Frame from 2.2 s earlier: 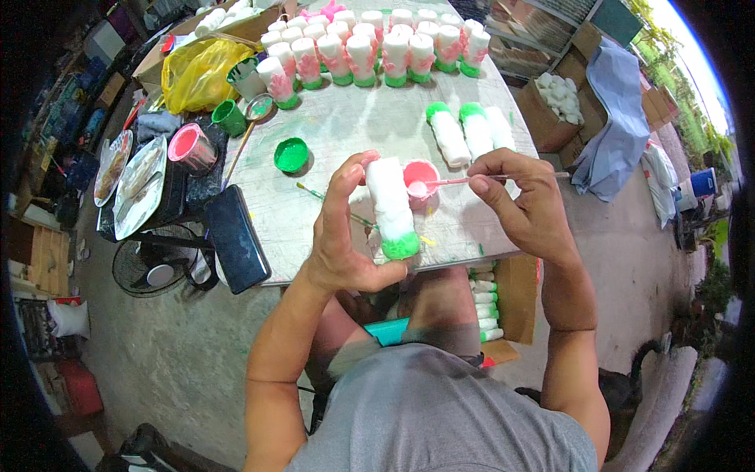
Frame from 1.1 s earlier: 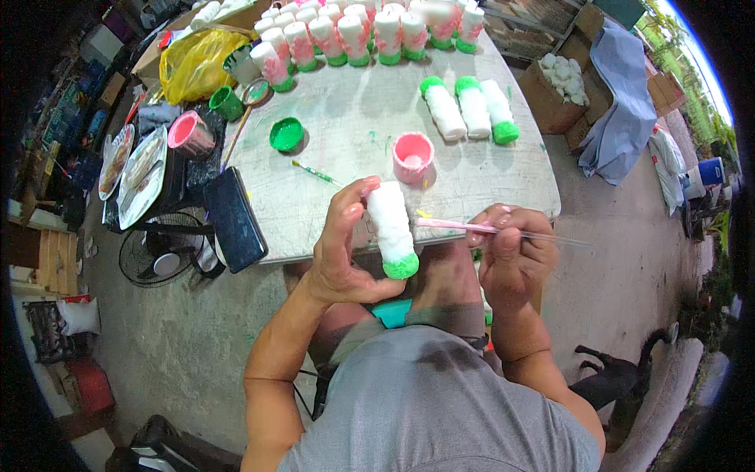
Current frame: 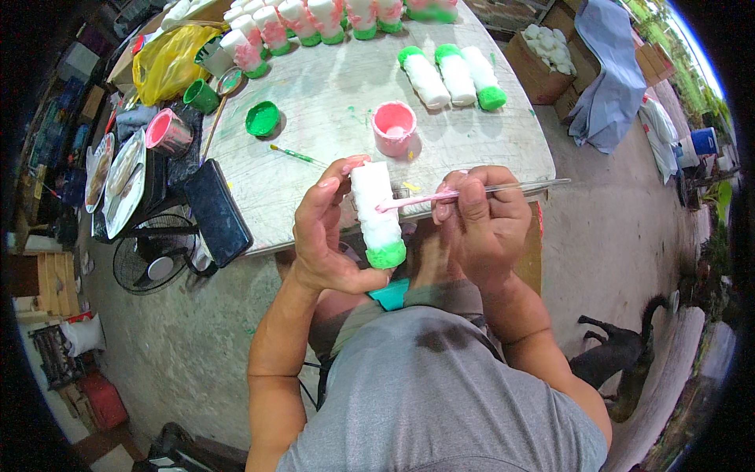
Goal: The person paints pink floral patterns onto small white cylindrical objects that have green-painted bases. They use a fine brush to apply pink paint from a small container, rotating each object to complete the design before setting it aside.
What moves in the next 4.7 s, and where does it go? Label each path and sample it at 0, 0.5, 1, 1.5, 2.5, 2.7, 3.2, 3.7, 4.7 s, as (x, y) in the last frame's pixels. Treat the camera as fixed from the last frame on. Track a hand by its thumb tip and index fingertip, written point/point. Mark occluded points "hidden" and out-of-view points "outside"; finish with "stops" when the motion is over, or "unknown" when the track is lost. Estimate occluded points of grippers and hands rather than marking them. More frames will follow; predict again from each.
fine pink paintbrush with clear handle: (474, 192) (479, 191) (478, 220) (475, 223) (475, 258) (480, 253) (490, 204) (485, 237) (483, 165)
left hand: (391, 259)/(337, 179) (392, 263)/(344, 176) (396, 264)/(342, 171) (396, 261)/(349, 171) (404, 259)/(347, 181) (404, 262)/(347, 182) (403, 256)/(363, 171) (397, 262)/(358, 167) (392, 266)/(360, 177)
right hand: (471, 183)/(463, 181) (468, 186)/(464, 183) (471, 215)/(470, 210) (465, 216)/(466, 211) (445, 244)/(454, 236) (450, 244)/(456, 240) (482, 206)/(480, 198) (441, 222)/(455, 218) (468, 164)/(460, 166)

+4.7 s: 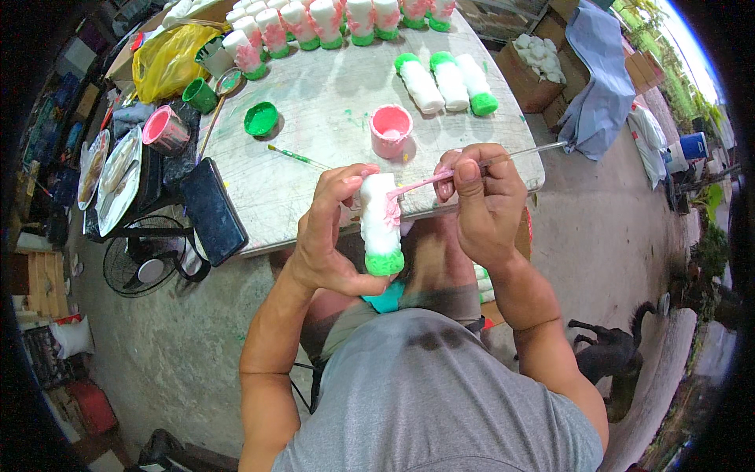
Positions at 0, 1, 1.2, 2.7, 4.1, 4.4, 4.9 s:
fine pink paintbrush with clear handle: (477, 165) (467, 281) (486, 217) (497, 245) (500, 221) (501, 221) (498, 252)
left hand: (387, 265)/(360, 175) (405, 251)/(369, 173) (407, 254)/(373, 172) (408, 260)/(362, 165) (409, 274)/(349, 171) (410, 279)/(344, 167) (411, 267)/(359, 177)
right hand: (463, 164)/(454, 167) (434, 263)/(440, 255) (466, 215)/(465, 210) (480, 243)/(481, 234) (498, 224)/(490, 212) (499, 224)/(491, 213) (482, 252)/(485, 240)

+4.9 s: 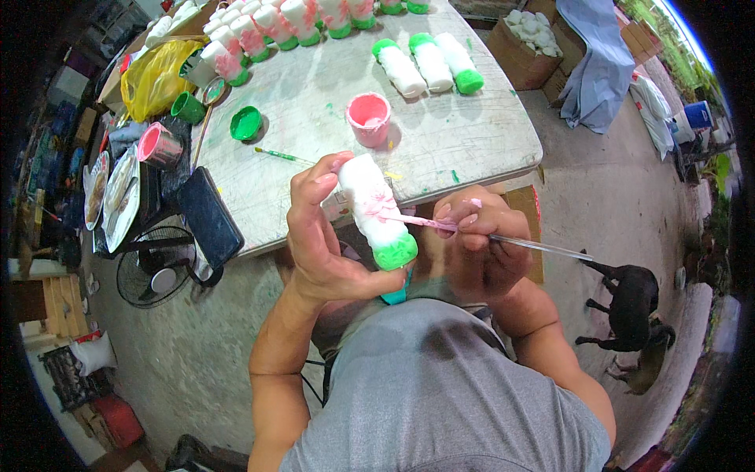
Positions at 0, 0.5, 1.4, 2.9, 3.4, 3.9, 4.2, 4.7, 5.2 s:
white cylinder with green base: (376, 211) (379, 212) (382, 215) (386, 213) (390, 214) (391, 213) (390, 213) (394, 215) (396, 217)
fine pink paintbrush with clear handle: (486, 235) (490, 226) (497, 229) (499, 203) (499, 205) (504, 201) (504, 217) (500, 200) (499, 205)
left hand: (403, 256)/(330, 170) (402, 254)/(339, 169) (406, 242)/(354, 166) (403, 239)/(361, 182) (407, 245)/(359, 176) (405, 244)/(361, 174) (406, 245)/(361, 174) (408, 248)/(366, 175) (409, 245)/(372, 177)
right hand: (468, 236)/(471, 222) (475, 232)/(476, 215) (482, 225)/(486, 217) (484, 197)/(480, 198) (488, 202)/(487, 193) (487, 199)/(487, 192) (483, 213)/(485, 206) (493, 198)/(489, 193) (486, 201)/(482, 195)

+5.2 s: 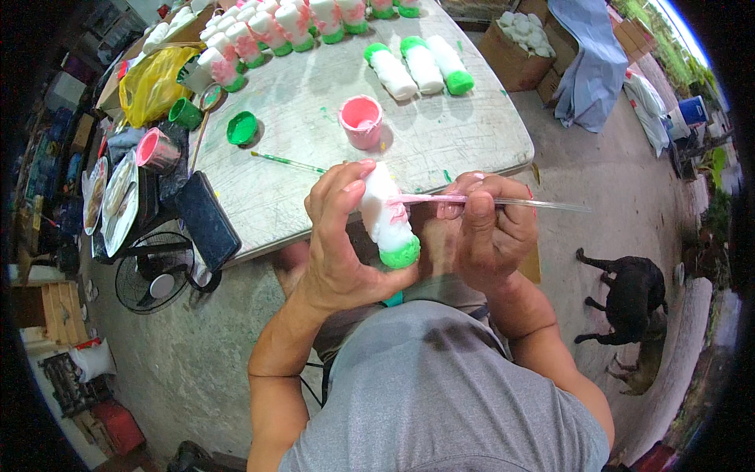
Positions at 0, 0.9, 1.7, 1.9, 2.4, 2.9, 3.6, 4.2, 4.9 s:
fine pink paintbrush with clear handle: (488, 201) (493, 240) (495, 251) (493, 234) (490, 228) (493, 227) (494, 233) (492, 238) (492, 242)
left hand: (402, 244)/(362, 177) (406, 253)/(353, 171) (405, 244)/(362, 173) (406, 247)/(361, 172) (404, 249)/(356, 171) (403, 248)/(356, 171) (406, 255)/(334, 168) (411, 270)/(344, 155) (406, 264)/(350, 159)
right hand: (475, 197)/(472, 192) (480, 242)/(486, 227) (466, 245)/(475, 233) (472, 230)/(481, 225) (476, 227)/(480, 221) (478, 222)/(481, 216) (500, 238)/(497, 229) (484, 238)/(488, 226) (474, 236)/(482, 230)

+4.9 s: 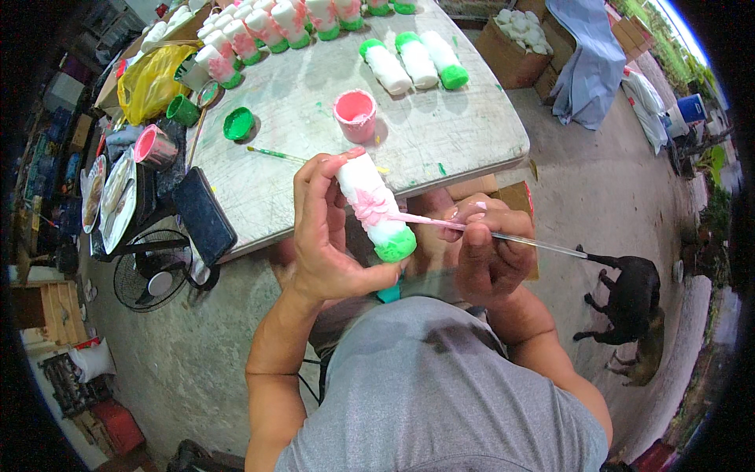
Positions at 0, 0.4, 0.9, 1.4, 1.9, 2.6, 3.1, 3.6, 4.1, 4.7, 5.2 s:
white cylinder with green base: (375, 208) (369, 209) (375, 225) (368, 205) (346, 188) (349, 184) (351, 186) (350, 187) (350, 191) stops
fine pink paintbrush with clear handle: (486, 232) (498, 205) (412, 163) (435, 128) (389, 72) (395, 48) (380, 62) (424, 77) (449, 157) (441, 158) (440, 161)
left hand: (401, 256)/(343, 151) (391, 273)/(337, 146) (382, 295)/(338, 151) (380, 253)/(301, 136) (363, 238)/(286, 132) (365, 231)/(296, 128) (365, 233)/(300, 127) (363, 232)/(301, 127) (365, 234)/(299, 137) (367, 233)/(307, 143) (365, 234)/(309, 142)
right hand: (468, 226)/(476, 220) (516, 225)/(500, 197) (396, 280)/(386, 165) (427, 228)/(419, 118) (364, 85)/(376, 83) (361, 51)/(390, 64) (351, 74)/(381, 70) (410, 66)/(420, 78) (451, 155)/(443, 152) (437, 154)/(432, 154) (435, 155)/(431, 155)

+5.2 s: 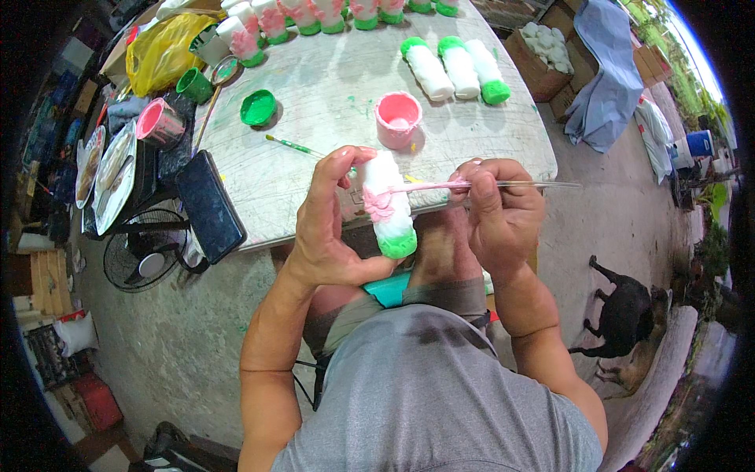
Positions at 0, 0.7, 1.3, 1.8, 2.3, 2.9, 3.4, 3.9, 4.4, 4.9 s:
white cylinder with green base: (388, 205) (385, 209) (380, 208) (381, 207) (378, 206) (379, 208) (378, 208) (386, 223) (403, 224) (373, 218)
fine pink paintbrush with clear handle: (484, 184) (495, 231) (476, 242) (511, 232) (481, 234) (480, 232) (480, 233) (485, 204) (441, 174) (532, 165)
left hand: (390, 247)/(350, 145) (391, 254)/(351, 142) (390, 253)/(357, 141) (391, 252)/(359, 140) (387, 250)/(350, 140) (389, 255)/(350, 140) (387, 254)/(350, 142) (393, 298)/(310, 142) (396, 272)/(358, 144) (384, 273)/(313, 148)
right hand: (480, 177)/(474, 175) (507, 230)/(496, 225) (464, 238)/(466, 230) (521, 236)/(511, 224) (484, 236)/(476, 228) (481, 231)/(473, 225) (479, 233)/(472, 224) (463, 278)/(468, 202) (421, 272)/(417, 157) (514, 180)/(493, 129)

